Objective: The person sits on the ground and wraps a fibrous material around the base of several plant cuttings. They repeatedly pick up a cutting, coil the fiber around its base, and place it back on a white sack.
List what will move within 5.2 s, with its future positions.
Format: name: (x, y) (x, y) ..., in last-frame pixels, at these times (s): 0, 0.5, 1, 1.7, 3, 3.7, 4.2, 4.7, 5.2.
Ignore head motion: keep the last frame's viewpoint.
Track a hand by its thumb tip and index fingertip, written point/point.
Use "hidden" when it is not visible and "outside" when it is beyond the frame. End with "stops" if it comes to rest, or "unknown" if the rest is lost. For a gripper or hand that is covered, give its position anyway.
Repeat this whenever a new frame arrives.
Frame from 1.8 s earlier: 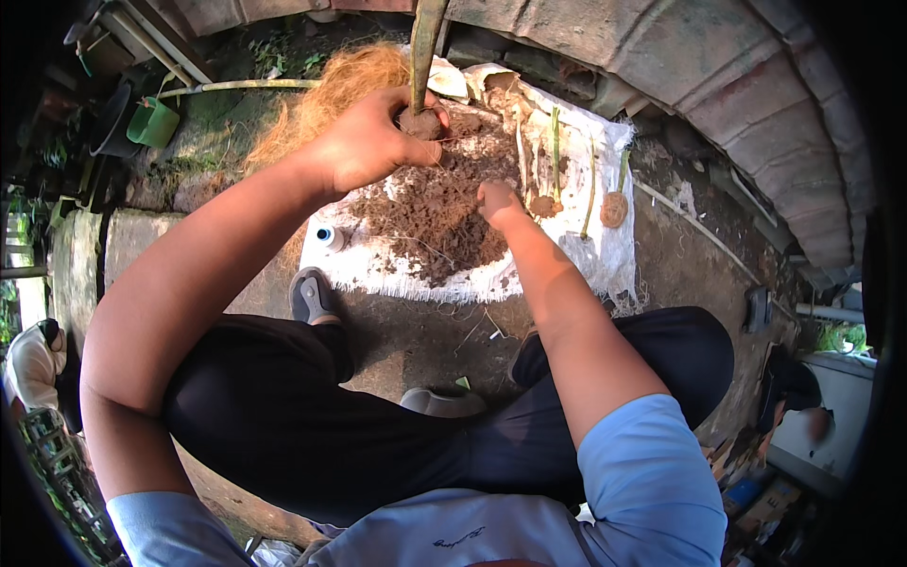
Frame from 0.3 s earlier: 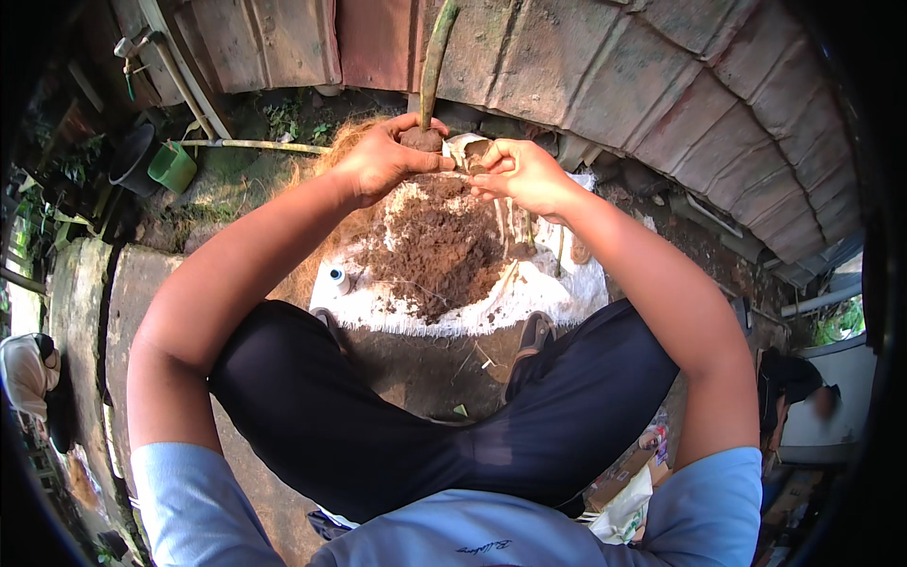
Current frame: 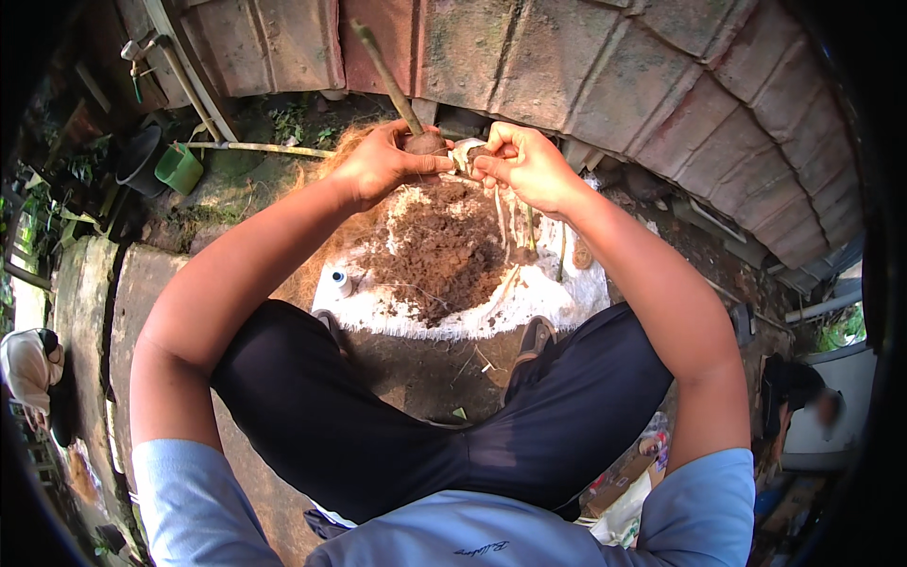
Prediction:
green plant cutting with soil ball: (421, 136) (427, 138) (435, 145) (444, 144) (442, 137) (442, 142) (463, 141) (461, 143) (455, 130)
left hand: (445, 164)/(445, 134) (433, 158)/(443, 133) (431, 165)/(449, 141) (449, 156)/(457, 143) (452, 145)/(462, 148) (465, 158)/(463, 150) (482, 184)/(486, 139) (489, 192)/(489, 155) (483, 185)/(477, 141)
right hand: (474, 159)/(485, 161) (474, 153)/(475, 152) (456, 168)/(449, 162) (456, 157)/(460, 149) (453, 159)/(464, 159) (480, 163)/(477, 165) (485, 121)/(454, 137) (476, 144)/(440, 148) (445, 139)/(433, 132)

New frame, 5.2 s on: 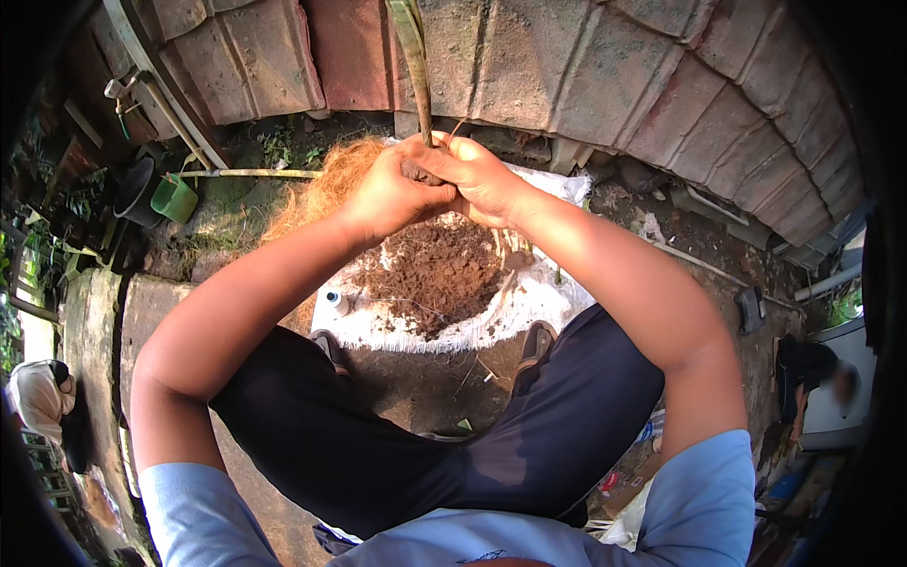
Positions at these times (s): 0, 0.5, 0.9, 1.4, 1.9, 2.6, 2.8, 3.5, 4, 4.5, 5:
green plant cutting with soil ball: (425, 142) (433, 160) (418, 162) (411, 153) (407, 161) (423, 149) (420, 149) (424, 140) (409, 130) (436, 160) (438, 148)
left hand: (458, 196)/(450, 150) (458, 205)/(470, 159) (400, 103)/(443, 165) (393, 105)/(436, 150) (393, 108)/(444, 146) (395, 103)/(452, 140) (392, 113)/(454, 148) (448, 189)/(449, 160) (426, 148)/(442, 137) (428, 108)/(455, 148) (434, 102)/(457, 135)
right hand: (413, 152)/(404, 146) (460, 141)/(405, 152) (432, 162)/(397, 159) (393, 183)/(392, 154) (420, 167)/(400, 153) (403, 175)/(399, 153) (408, 172)/(397, 156) (428, 139)/(405, 159) (442, 137)/(410, 173) (426, 193)/(417, 173) (421, 181)/(426, 154)

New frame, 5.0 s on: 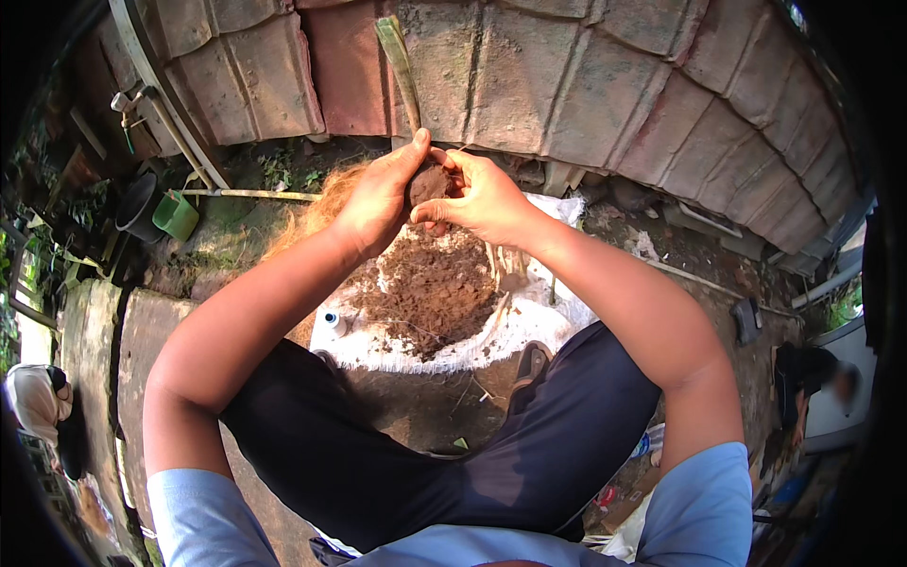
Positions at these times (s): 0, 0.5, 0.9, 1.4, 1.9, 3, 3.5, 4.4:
green plant cutting with soil ball: (428, 176) (398, 191) (382, 178) (374, 179) (373, 162) (362, 183) (393, 124) (447, 129)
left hand: (424, 132)/(447, 163) (386, 123)/(427, 169) (377, 122)/(421, 140) (368, 127)/(384, 164) (356, 122)/(392, 155) (330, 118)/(374, 160) (378, 124)/(395, 129) (363, 140)/(401, 145)
right hand: (413, 207)/(417, 181) (407, 173)/(388, 172) (403, 167)/(381, 180) (376, 195)/(369, 178) (370, 170)/(361, 182) (394, 144)/(370, 185) (398, 130)/(371, 143) (418, 130)/(424, 163)

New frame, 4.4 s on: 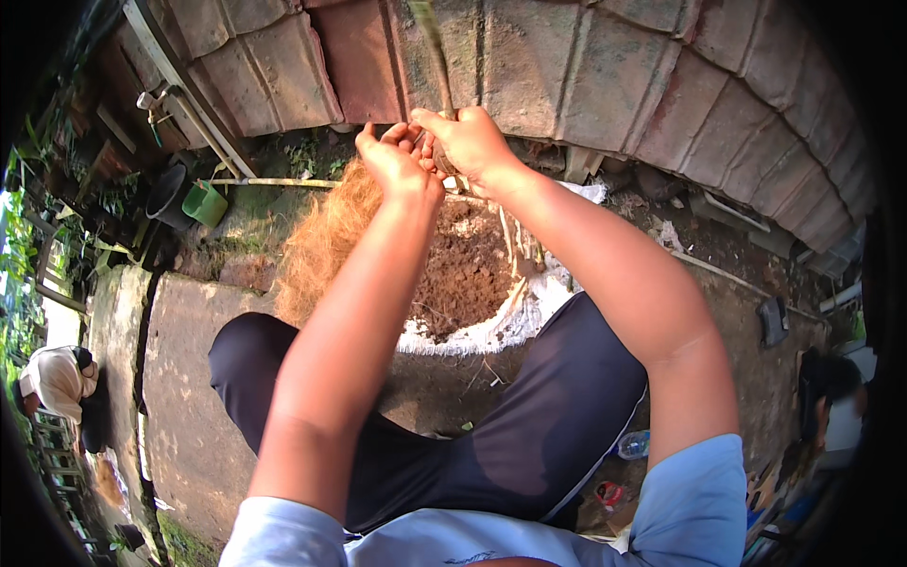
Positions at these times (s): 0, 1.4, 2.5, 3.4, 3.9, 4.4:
green plant cutting with soil ball: (448, 111) (410, 200) (386, 229) (420, 235) (408, 245) (410, 249)
left hand: (370, 124)/(407, 128) (350, 208)/(387, 182) (309, 247)/(346, 228) (430, 226)/(434, 226) (408, 228)/(419, 231) (405, 232)/(414, 233)
right hand: (419, 113)/(428, 144) (394, 164)/(390, 192) (378, 155)/(388, 206) (437, 185)/(434, 221) (478, 249)/(476, 246) (475, 283)/(478, 272)

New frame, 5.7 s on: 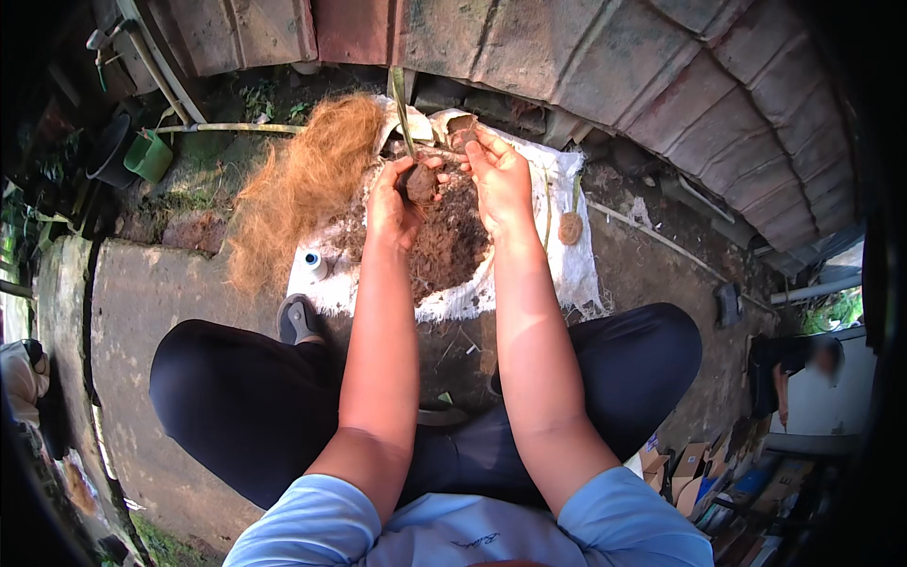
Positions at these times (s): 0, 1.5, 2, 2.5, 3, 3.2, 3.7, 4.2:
green plant cutting with soil ball: (418, 173) (403, 144) (411, 157) (419, 151) (407, 155) (382, 166) (405, 164) (408, 170)
left hand: (405, 157)/(421, 155) (398, 152)/(405, 142) (394, 150)/(408, 142) (422, 156)/(427, 143) (411, 156)/(417, 151) (390, 157)/(392, 153) (368, 140)/(409, 140) (383, 145)/(413, 147)
right hand: (469, 140)/(468, 129) (416, 164)/(418, 155) (432, 161)/(429, 149) (434, 166)/(428, 155) (433, 166)/(437, 157) (462, 160)/(462, 157) (423, 152)/(405, 144) (419, 161)/(406, 144)

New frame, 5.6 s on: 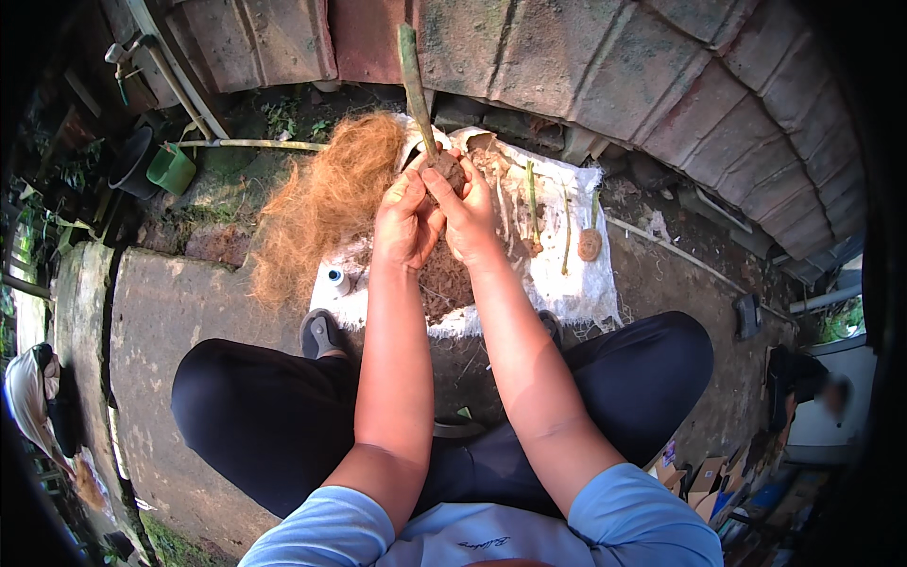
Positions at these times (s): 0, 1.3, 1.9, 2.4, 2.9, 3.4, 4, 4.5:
green plant cutting with soil ball: (439, 164) (424, 173) (405, 176) (414, 192) (403, 188) (421, 184) (454, 173) (390, 194)
left hand: (412, 168)/(437, 148) (388, 170)/(411, 163) (384, 170)/(410, 166) (396, 171)/(417, 170) (381, 176)/(406, 176) (392, 177)/(413, 166) (417, 172)/(435, 160) (407, 186)/(405, 184)
right hand: (429, 174)/(436, 154) (404, 179)/(416, 163) (407, 179)/(405, 160) (418, 188)/(417, 172) (385, 205)/(395, 177) (398, 189)/(407, 161) (439, 166)/(435, 168) (483, 169)/(474, 172)

